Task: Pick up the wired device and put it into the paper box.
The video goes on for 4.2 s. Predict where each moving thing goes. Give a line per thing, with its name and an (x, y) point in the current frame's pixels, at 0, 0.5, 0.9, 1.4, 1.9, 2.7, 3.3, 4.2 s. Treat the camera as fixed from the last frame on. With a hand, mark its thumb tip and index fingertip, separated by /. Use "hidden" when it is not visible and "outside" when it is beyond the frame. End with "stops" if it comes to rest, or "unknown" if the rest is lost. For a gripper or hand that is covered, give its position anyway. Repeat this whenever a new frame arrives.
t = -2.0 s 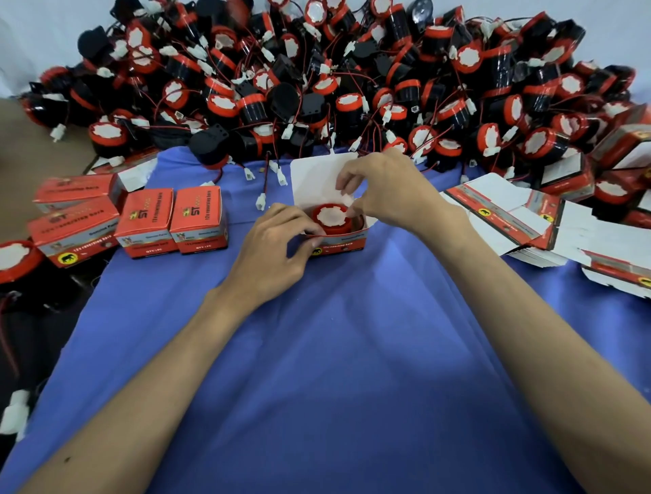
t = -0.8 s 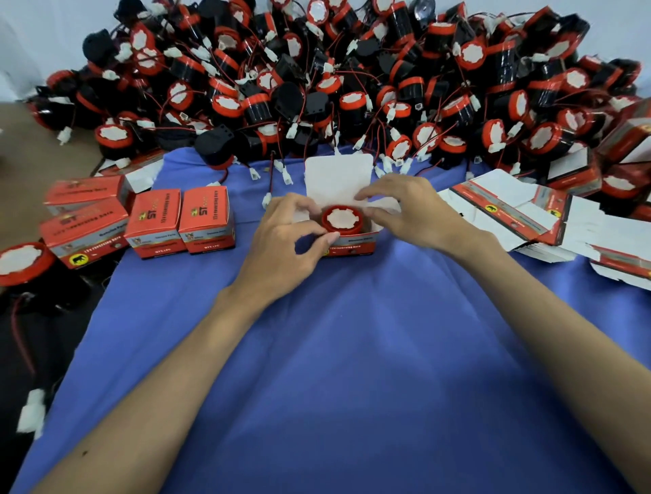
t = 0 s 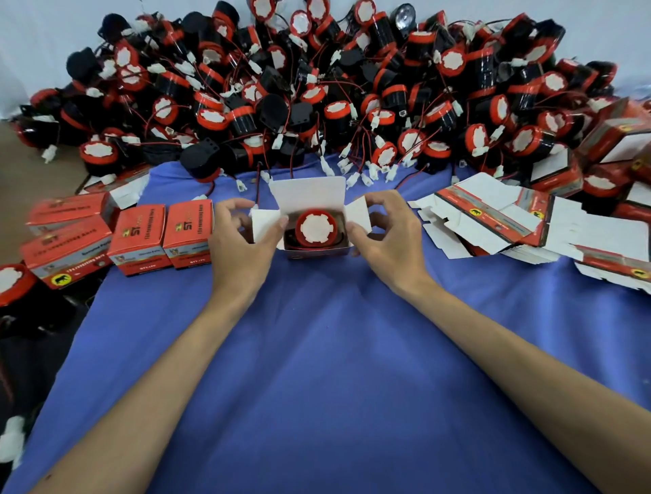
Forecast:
red paper box: (315, 233) (320, 245) (320, 245) (319, 248) (318, 251) (315, 252) (316, 249) (312, 243)
left hand: (285, 216)/(252, 201) (300, 230)/(300, 208) (311, 235)/(315, 226) (315, 239)/(318, 222) (311, 244)/(290, 198) (310, 256)/(327, 226) (308, 244)/(316, 218) (304, 247)/(302, 220)
right hand: (352, 222)/(358, 203) (340, 223)/(346, 205) (338, 224)/(329, 227) (338, 228)/(345, 184) (343, 208)/(341, 220) (329, 237)/(325, 217) (332, 239)/(333, 218) (335, 244)/(342, 218)

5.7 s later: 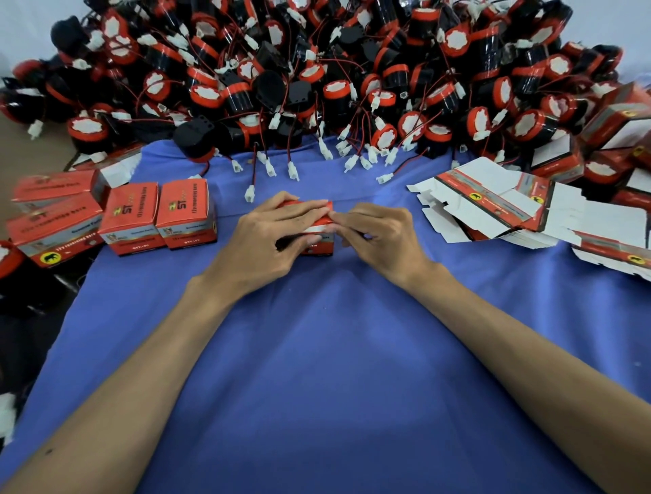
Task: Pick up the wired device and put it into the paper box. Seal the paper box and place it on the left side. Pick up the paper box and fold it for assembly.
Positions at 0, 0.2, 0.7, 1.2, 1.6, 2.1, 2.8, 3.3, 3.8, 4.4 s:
red paper box: (306, 227) (307, 229) (308, 225) (294, 228) (253, 229) (194, 230) (201, 230) stops
red paper box: (485, 199) (485, 199) (485, 199) (485, 199) (479, 197) (424, 200) (303, 207) (326, 208) (329, 205) (322, 201)
left hand: (316, 233)/(324, 201) (312, 230)/(320, 205) (317, 233)/(310, 194) (308, 235)/(274, 227) (263, 223)/(266, 214) (278, 208)/(279, 197) (285, 211)/(304, 201) (285, 204)/(307, 186) (302, 213)/(324, 216) (297, 208)/(330, 209)
right hand: (336, 219)/(333, 215) (332, 223)/(329, 218) (330, 226)/(324, 214) (373, 199)/(375, 175) (427, 209)/(434, 181) (402, 180)/(382, 173) (304, 234)/(296, 222) (293, 247)/(311, 179) (303, 238)/(328, 168) (304, 242)/(328, 165)

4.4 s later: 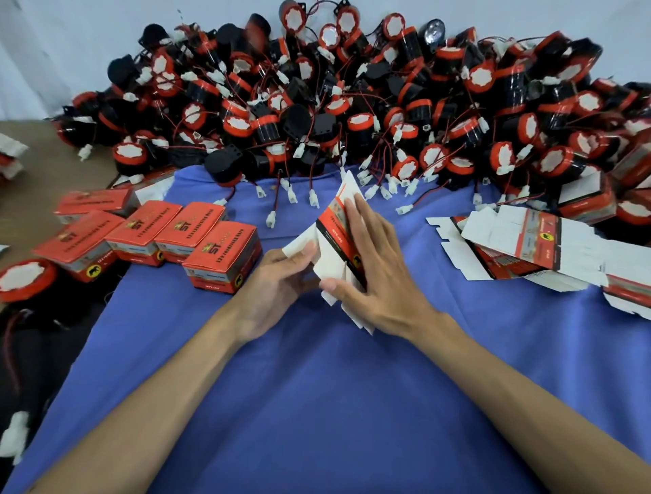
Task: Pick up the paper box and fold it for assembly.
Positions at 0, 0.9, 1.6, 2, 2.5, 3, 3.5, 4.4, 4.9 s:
red paper box: (338, 242) (329, 241) (341, 238) (342, 240) (355, 233) (342, 239) (341, 250) (325, 265) (318, 252)
left hand: (315, 240)/(348, 242) (321, 290)/(337, 281) (309, 265)/(308, 188) (304, 270)/(317, 194) (366, 291)/(325, 199) (347, 270)/(318, 207) (350, 251)/(334, 218) (331, 278)/(329, 220) (321, 280)/(321, 228)
right hand: (320, 274)/(348, 198) (319, 279)/(327, 209) (357, 264)/(331, 203) (370, 258)/(332, 214) (389, 254)/(368, 203) (360, 252)/(356, 203) (356, 238)/(334, 217) (335, 266)/(322, 233) (327, 276)/(328, 222)

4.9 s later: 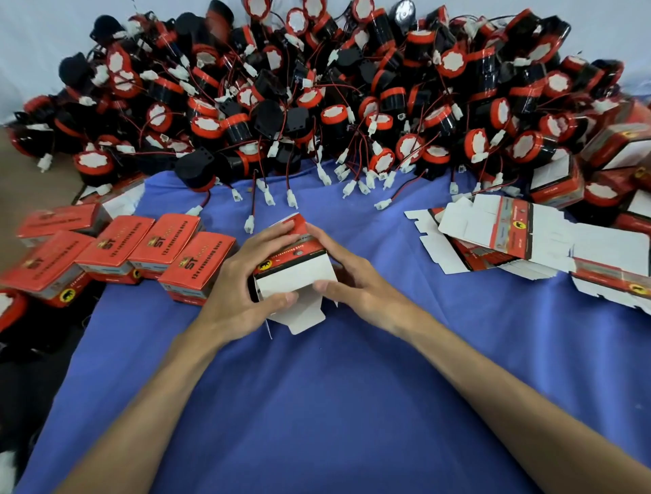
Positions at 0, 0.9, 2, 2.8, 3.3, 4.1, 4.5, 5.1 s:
red paper box: (293, 269) (288, 267) (300, 261) (301, 267) (303, 272) (307, 265) (305, 263) (304, 256)
left hand: (301, 288)/(299, 234) (293, 281)/(301, 229) (307, 267)/(301, 224) (309, 265)/(303, 228) (313, 272)/(302, 227) (311, 273)/(299, 219) (313, 270)/(297, 221) (308, 257)/(301, 225)
right hand: (308, 283)/(305, 227) (307, 267)/(303, 225) (326, 260)/(314, 220) (335, 251)/(317, 215) (310, 271)/(314, 215) (314, 261)/(316, 212) (319, 254)/(321, 204) (311, 260)/(320, 202)

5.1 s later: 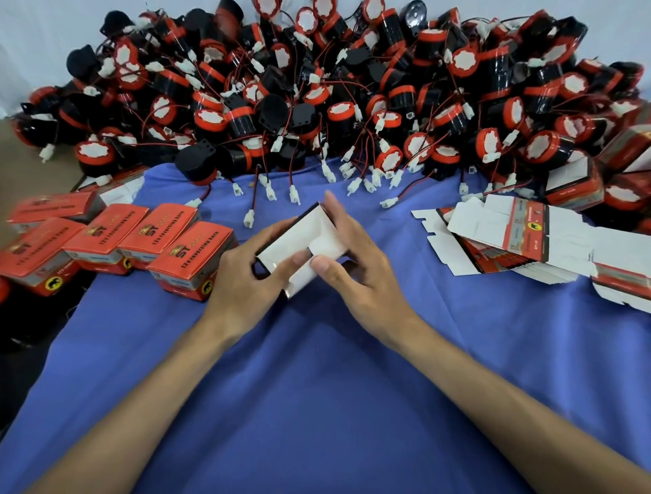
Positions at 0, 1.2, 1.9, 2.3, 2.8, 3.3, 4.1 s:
red paper box: (302, 250) (317, 258) (296, 263) (293, 262) (290, 251) (299, 251) (295, 241)
left hand: (306, 251)/(300, 217) (312, 261)/(302, 200) (308, 269)/(279, 200) (291, 274)/(277, 193) (293, 271)/(264, 192) (301, 251)/(272, 196) (262, 235)/(238, 190)
right hand: (309, 253)/(321, 192) (319, 257)/(319, 217) (293, 274)/(312, 217) (286, 288)/(296, 227) (285, 285)/(325, 198) (305, 296)/(300, 212) (342, 170)/(340, 153)

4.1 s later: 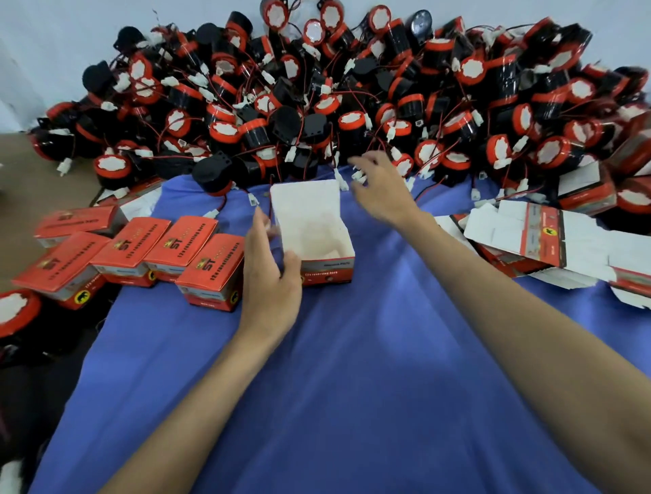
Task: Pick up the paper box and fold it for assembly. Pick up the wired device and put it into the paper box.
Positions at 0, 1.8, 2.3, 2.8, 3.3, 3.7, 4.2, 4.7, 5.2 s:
red paper box: (317, 252) (336, 243) stops
red and black wired device: hidden (382, 230) (361, 181) (278, 138) (315, 163) (331, 175) (327, 177) (324, 181) (323, 195)
left hand: (284, 246)/(260, 202) (413, 248)/(356, 239) (405, 156)/(379, 174) (301, 98)/(315, 109) (328, 148)/(337, 148) (354, 212)/(352, 158) (343, 198)/(330, 179) (344, 195)/(342, 186) (321, 175)/(317, 199)
right hand: (357, 180)/(354, 163) (335, 47)/(330, 62) unknown

